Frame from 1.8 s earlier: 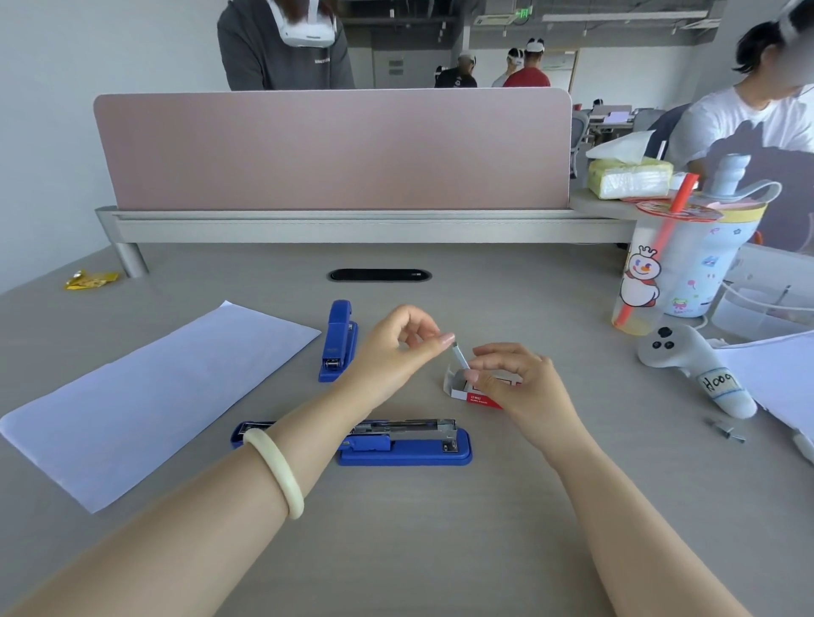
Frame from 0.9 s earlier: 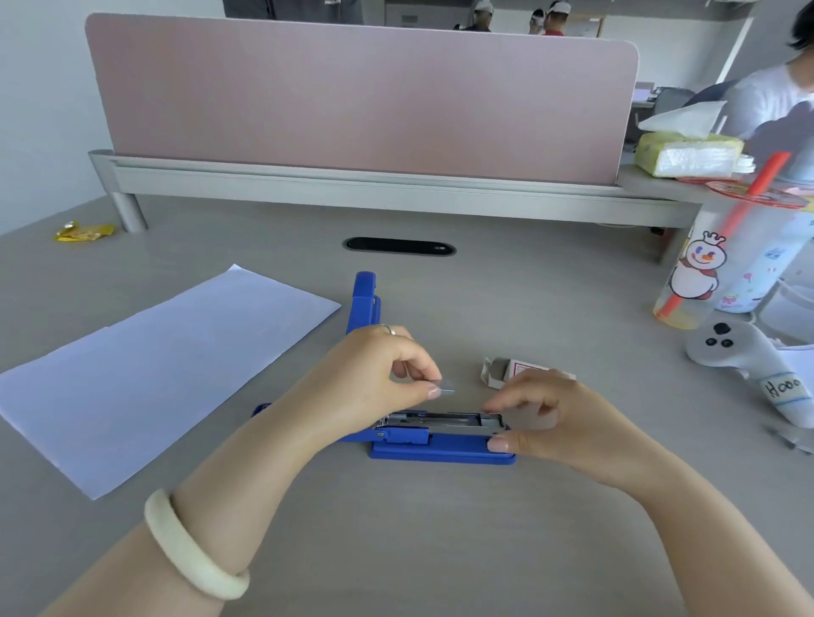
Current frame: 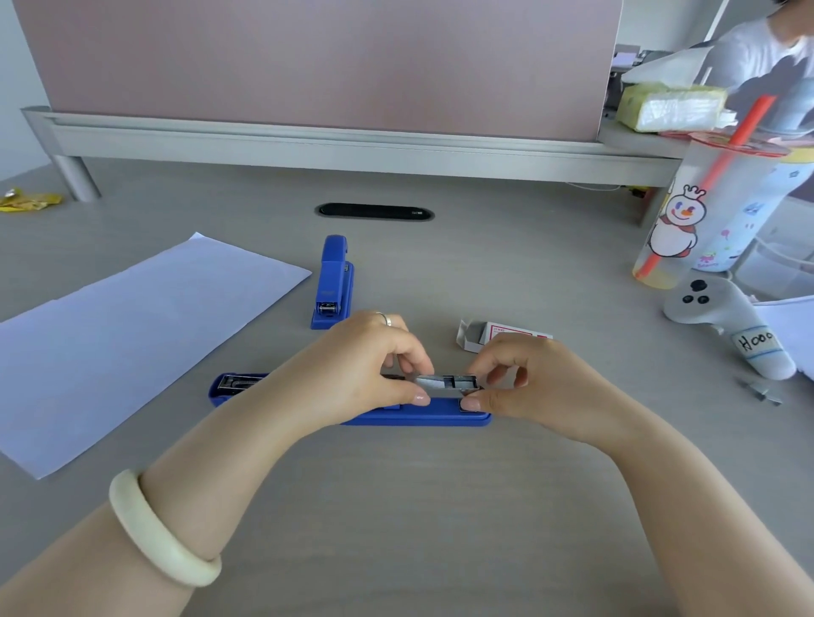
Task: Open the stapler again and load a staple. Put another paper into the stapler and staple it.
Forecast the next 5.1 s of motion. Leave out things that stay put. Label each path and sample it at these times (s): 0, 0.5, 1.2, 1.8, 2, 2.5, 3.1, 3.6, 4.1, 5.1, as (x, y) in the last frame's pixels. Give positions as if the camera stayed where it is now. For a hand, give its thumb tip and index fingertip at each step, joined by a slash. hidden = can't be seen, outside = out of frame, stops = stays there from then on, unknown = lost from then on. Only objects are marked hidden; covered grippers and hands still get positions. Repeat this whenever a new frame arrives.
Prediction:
blue stapler: (413, 407) (387, 401) (384, 399) (380, 387) (390, 386) (423, 383) (372, 384) (372, 384) (372, 384) (381, 395)
white sheet of paper: (125, 343) (125, 343) (125, 343) (125, 343) (125, 343) (125, 343) (125, 343) (92, 322) outside (469, 292)
left hand: (433, 394)/(438, 375) (351, 417)/(355, 383) (287, 412)/(279, 384) (354, 330)/(355, 280) (386, 331)/(386, 282) (432, 375)/(450, 335) (214, 373)/(178, 316) (95, 351)/(137, 309) (356, 153)/(377, 79) (387, 345)/(348, 394)
right hand: (458, 402)/(463, 390) (410, 436)/(389, 389) (466, 439)/(465, 404) (453, 427)/(474, 406) (451, 426)/(467, 403) (442, 421)/(473, 403) (449, 402)/(443, 352) (454, 399)/(449, 355) (560, 300)/(492, 272) (558, 327)/(552, 330)

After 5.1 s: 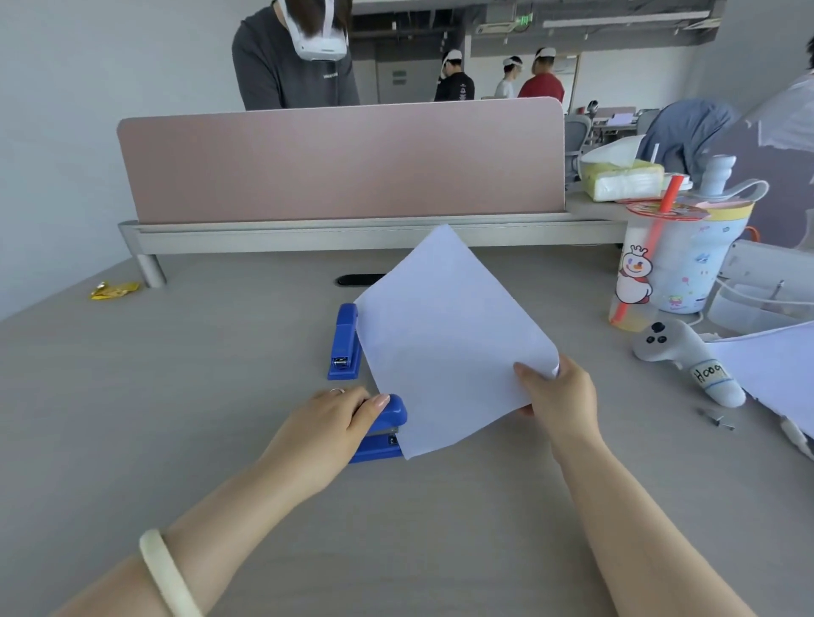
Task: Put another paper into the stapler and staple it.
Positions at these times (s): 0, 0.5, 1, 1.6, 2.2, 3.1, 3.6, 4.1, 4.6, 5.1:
blue stapler: (379, 429) (366, 435) (378, 450) (378, 447) (371, 444) (367, 430) (363, 426) (387, 447) (382, 444) (368, 431)
left hand: (380, 387)/(351, 425) (407, 335)/(404, 320) (415, 363)/(407, 328) (420, 362)/(417, 325) (418, 348)/(413, 311) (374, 433)/(366, 415) (368, 425)/(361, 414) (443, 347)/(422, 311) (422, 337)/(415, 310) (375, 436)/(363, 421)
right hand: (524, 368)/(522, 371) (515, 375)/(512, 378) (517, 378)/(514, 382) (515, 376)/(508, 378) (512, 377)/(507, 383) (517, 376)/(511, 380) (517, 375)/(516, 382) (519, 378)/(513, 383) (520, 379)/(511, 382) (531, 375)/(525, 379)

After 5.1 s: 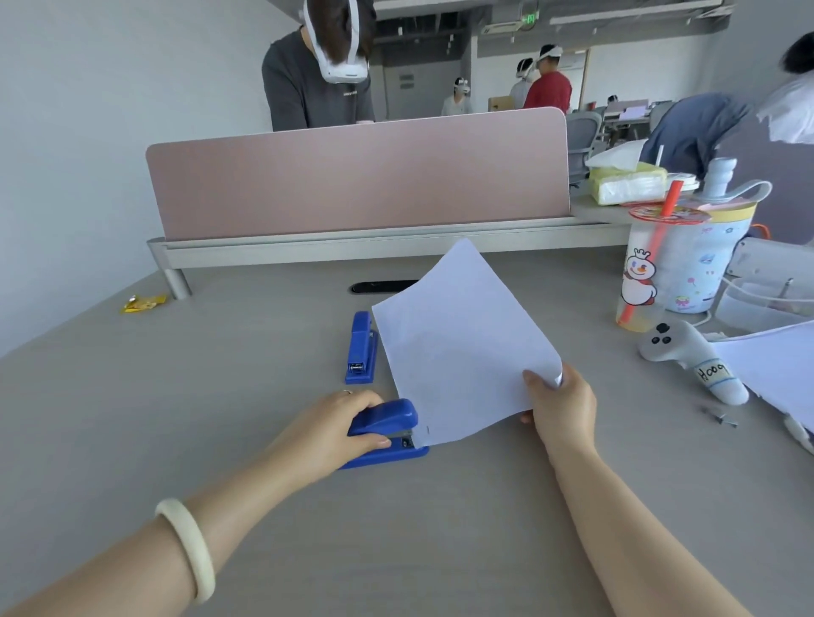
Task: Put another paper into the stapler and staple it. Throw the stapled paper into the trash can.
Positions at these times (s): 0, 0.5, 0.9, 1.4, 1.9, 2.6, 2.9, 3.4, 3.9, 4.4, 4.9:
blue stapler: (384, 431) (298, 414) (328, 349) (315, 352) (315, 352) (315, 352) (315, 352) (315, 352) hidden hidden hidden
white sheet of paper: (462, 346) (463, 348) (463, 344) (471, 330) (434, 350) (438, 364) (441, 360) (469, 328) (72, 366) outside outside
left hand: (390, 436)/(379, 423) (302, 403)/(292, 390) (335, 337)/(317, 334) (421, 426)/(445, 374) (421, 392)/(418, 408) (419, 389)/(422, 406) (426, 397)/(431, 399) (374, 341)/(383, 348) outside outside outside
right hand: (536, 377)/(531, 381) (535, 374)/(532, 380) (532, 370)/(526, 377) (536, 367)/(533, 369) (442, 397)/(444, 376) (456, 383)/(477, 409) (461, 378)/(471, 404) (496, 333)/(608, 260) (214, 397)/(231, 405) outside outside

